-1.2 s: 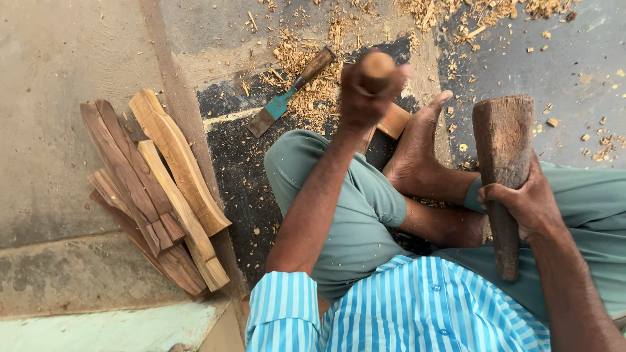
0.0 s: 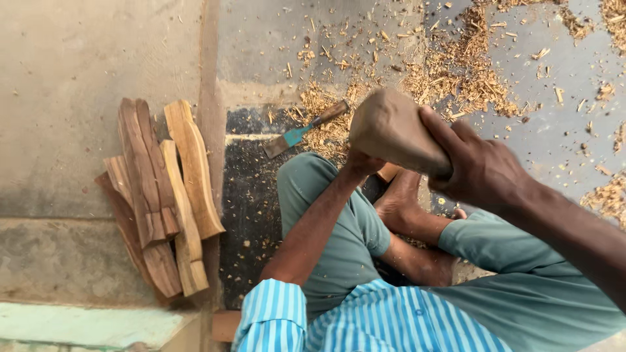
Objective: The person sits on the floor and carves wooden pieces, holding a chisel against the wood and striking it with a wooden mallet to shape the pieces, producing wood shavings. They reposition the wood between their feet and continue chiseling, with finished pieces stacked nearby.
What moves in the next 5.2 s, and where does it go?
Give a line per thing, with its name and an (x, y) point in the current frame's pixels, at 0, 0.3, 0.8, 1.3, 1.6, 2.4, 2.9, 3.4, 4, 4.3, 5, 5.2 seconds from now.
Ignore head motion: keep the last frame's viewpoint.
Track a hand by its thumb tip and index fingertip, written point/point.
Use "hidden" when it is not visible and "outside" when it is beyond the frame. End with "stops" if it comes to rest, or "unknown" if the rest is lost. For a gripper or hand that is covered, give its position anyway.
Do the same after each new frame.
wooden mallet: (406, 137) (478, 134) (499, 152) (466, 123) (412, 141) (509, 202) (513, 210) (544, 171) (596, 107) (540, 121) (515, 194) (508, 193)
narrow chisel with round wooden handle: (370, 139) (368, 140) (362, 123) (394, 148) (391, 141) (383, 121) (378, 121) (396, 121) (416, 127) (365, 140) (382, 136) (377, 132)
left hand: (398, 146)/(387, 135) (393, 137)/(386, 139) (384, 124)/(376, 123) (411, 145)/(404, 143) (406, 151)/(398, 149) (411, 113)/(405, 107) (404, 123)/(403, 125) (416, 134)/(412, 127) (433, 140)/(428, 129) (399, 146)/(393, 132) (405, 142)/(394, 141) (400, 139)/(391, 139)
right hand: (437, 175)/(424, 112) (468, 191)/(519, 111) (481, 203)/(540, 128) (448, 183)/(442, 110) (437, 185)/(461, 111) (476, 241)/(532, 179) (478, 245)/(527, 192) unknown

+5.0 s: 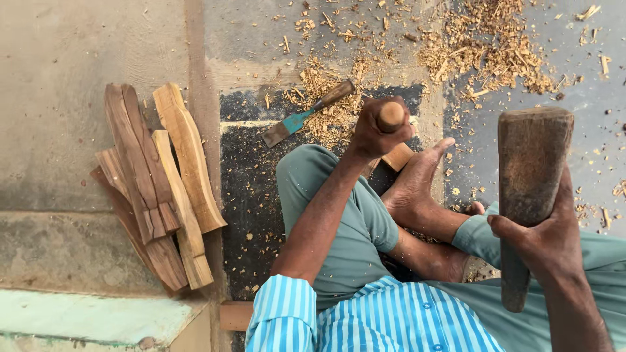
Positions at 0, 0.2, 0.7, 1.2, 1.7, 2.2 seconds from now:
wooden mallet: (529, 186) (522, 183) (510, 187) (597, 148) (495, 202) (471, 215)
narrow chisel with round wooden handle: (387, 122) (382, 116) (389, 126) (389, 121) (388, 137) (361, 128)
left hand: (412, 129)/(400, 127) (407, 124)/(397, 124) (410, 131)/(401, 129) (410, 134)/(407, 121) (412, 103)/(404, 103) (399, 135)/(385, 129)
right hand: (493, 220)/(548, 155) (485, 217)/(531, 159) (477, 218)/(515, 165) (492, 185)/(527, 100) (474, 225)/(520, 166) (453, 237)/(485, 192)

